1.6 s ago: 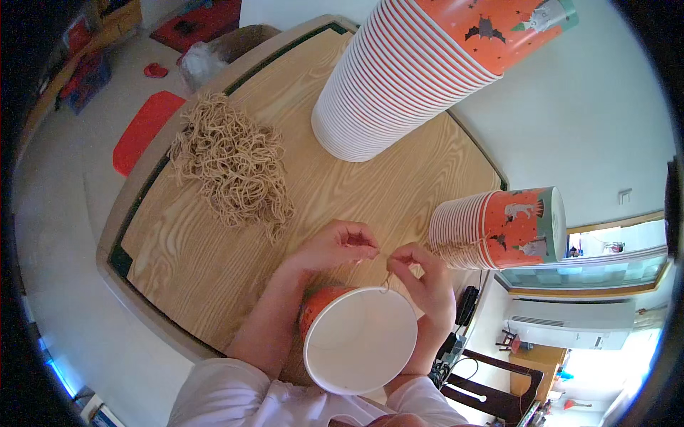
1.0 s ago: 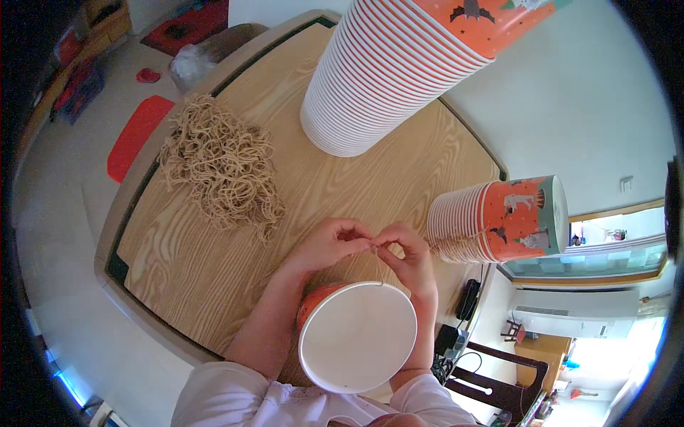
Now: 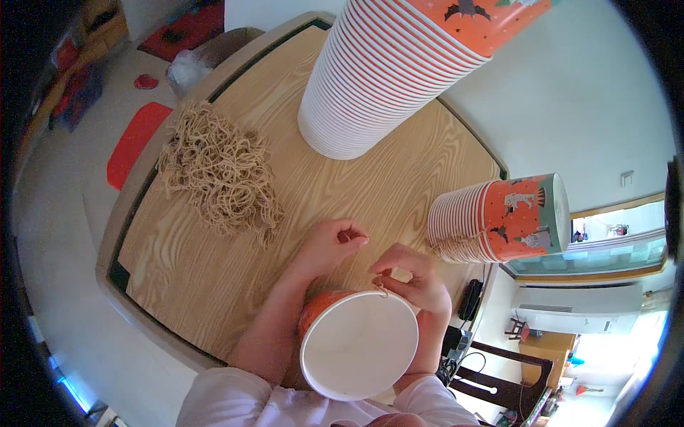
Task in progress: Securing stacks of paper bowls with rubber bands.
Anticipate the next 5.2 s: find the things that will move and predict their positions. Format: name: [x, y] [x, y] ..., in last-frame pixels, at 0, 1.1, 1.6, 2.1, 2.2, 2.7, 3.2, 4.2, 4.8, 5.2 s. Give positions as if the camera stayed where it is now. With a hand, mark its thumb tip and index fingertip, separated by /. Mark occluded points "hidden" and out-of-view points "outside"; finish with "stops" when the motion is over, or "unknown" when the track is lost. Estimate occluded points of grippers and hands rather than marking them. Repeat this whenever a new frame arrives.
orange paper bowl with white interior: [358, 343] [358, 344] [358, 350] [354, 351] [356, 352] [355, 354] [356, 356] [351, 307] [309, 398] [289, 405]
piece of tan twine: [382, 287] [381, 290] [382, 297] [378, 300] [380, 300] [378, 301] [381, 304] [335, 287] [316, 403] [274, 412]
left hand: [364, 241]/[362, 240] [360, 240]/[358, 239] [360, 240]/[358, 238] [357, 239]/[354, 238] [360, 239]/[357, 238] [361, 239]/[358, 238] [362, 238]/[359, 237] [237, 288]/[261, 272] [270, 392]/[280, 382] [279, 389]/[275, 386]
right hand: [379, 280]/[377, 274] [378, 287]/[371, 281] [389, 296]/[382, 288] [392, 303]/[385, 295] [393, 309]/[386, 300] [381, 300]/[369, 282] [382, 304]/[367, 290] [411, 324]/[409, 316] [356, 339]/[365, 320] [337, 376]/[348, 359]

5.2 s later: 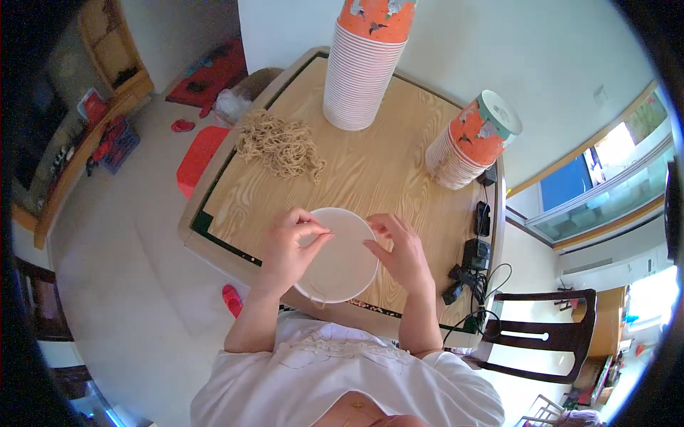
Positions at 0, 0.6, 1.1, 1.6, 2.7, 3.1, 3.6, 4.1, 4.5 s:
orange paper bowl with white interior: [336, 257] [336, 261] [335, 260] [325, 267] [319, 264] [316, 264] stops
piece of tan twine: [324, 267] [333, 263] [332, 264] [329, 259] [325, 266] [310, 269] [312, 269] stops
left hand: [328, 238]/[325, 232] [341, 239]/[340, 222] [348, 235]/[351, 216] [335, 225]/[335, 223] [342, 237]/[341, 231] [332, 233]/[326, 231] [334, 231]/[327, 229] [334, 228]/[330, 226] [333, 226]/[330, 224]
right hand: [371, 243]/[375, 220] [360, 239]/[357, 232] [358, 235]/[359, 229] [358, 235]/[360, 224] [353, 230]/[357, 228] [357, 221]/[359, 217] [354, 225]/[350, 217] [351, 224]/[346, 216] [348, 223]/[343, 219]

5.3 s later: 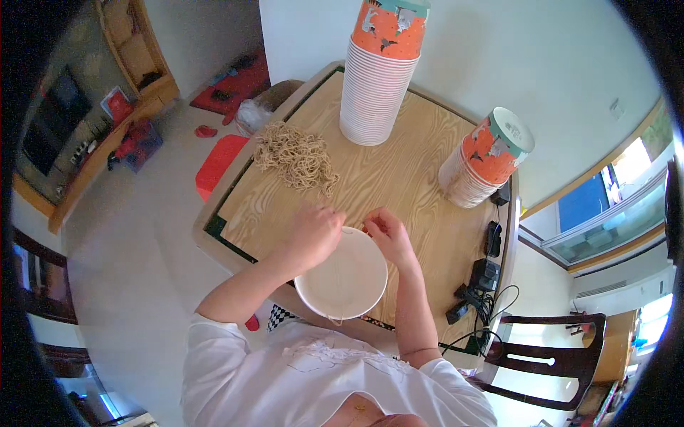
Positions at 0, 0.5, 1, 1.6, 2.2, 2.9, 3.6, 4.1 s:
orange paper bowl with white interior: [341, 273] [357, 281] [359, 282] [355, 282] [350, 283] [363, 294] stops
piece of tan twine: [348, 267] [368, 271] [364, 270] [361, 277] [356, 279] [364, 286] stops
left hand: [334, 226]/[333, 227] [362, 231]/[357, 225] [365, 228]/[361, 225] [361, 237]/[346, 253] [359, 213]/[356, 237] [353, 252]/[350, 245] [354, 247]/[359, 243] [359, 248]/[359, 245]
right hand: [369, 221]/[368, 223] [370, 221]/[368, 219] [368, 219]/[367, 218] [372, 225]/[372, 226] [362, 233]/[365, 228] [363, 241]/[362, 237] [363, 239]/[363, 239] [370, 239]/[369, 236]

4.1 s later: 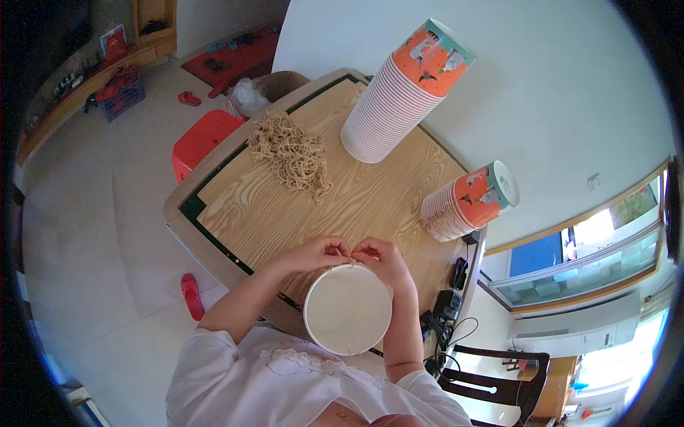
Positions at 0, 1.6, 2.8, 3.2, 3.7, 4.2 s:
orange paper bowl with white interior: [347, 309] [346, 301] [347, 299] stops
left hand: [348, 263]/[347, 260] [355, 248]/[357, 248] [343, 235]/[345, 238] stops
right hand: [357, 255]/[356, 253] [358, 248]/[357, 239] [358, 245]/[359, 236] [352, 242]/[353, 238] stops

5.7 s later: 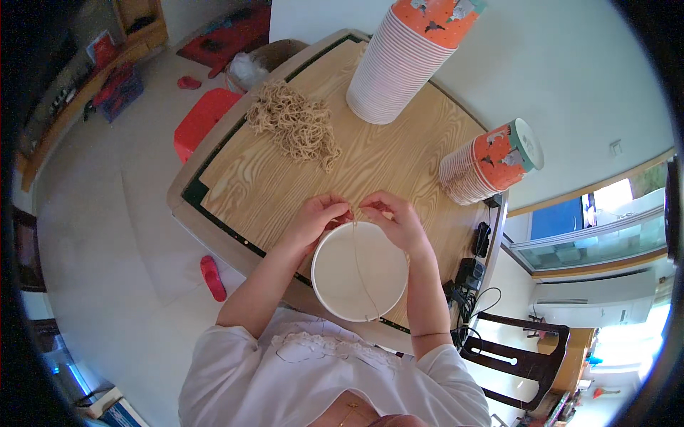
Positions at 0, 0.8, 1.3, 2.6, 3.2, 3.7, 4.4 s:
left hand: [344, 205]/[347, 207] [351, 207]/[353, 209] [353, 209]/[355, 209] [356, 214]/[354, 212] [355, 215]/[353, 214] [357, 213]/[355, 209] [360, 214]/[358, 215]
right hand: [367, 210]/[364, 204] [367, 211]/[368, 207] [363, 216]/[365, 210] [366, 212]/[363, 209] [366, 210]/[365, 210] [367, 209]/[365, 205] [361, 211]/[359, 220]

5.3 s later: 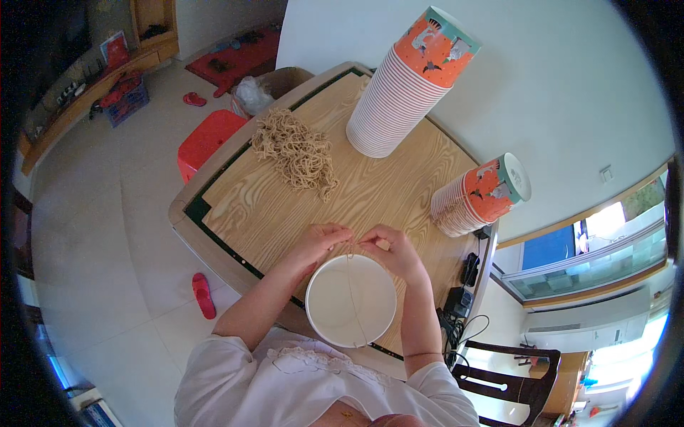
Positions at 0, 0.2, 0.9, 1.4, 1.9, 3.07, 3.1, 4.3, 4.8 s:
piece of tan twine: [352, 294] [351, 293] [348, 294] [348, 293] [336, 292] [362, 294] [361, 294] [364, 285] [363, 285]
left hand: [348, 233]/[352, 238] [349, 234]/[352, 238] [350, 247]/[353, 242] [342, 235]/[344, 237] [341, 231]/[342, 232] [356, 255]/[356, 251] [356, 256]/[357, 254] [355, 244]/[357, 241] [354, 246]/[357, 242]
right hand: [363, 246]/[364, 243] [363, 246]/[364, 243] [356, 247]/[358, 239] [358, 247]/[362, 241] [355, 255]/[359, 247] [368, 245]/[370, 236] [368, 245]/[370, 237] [371, 244]/[363, 229] [368, 246]/[367, 235]

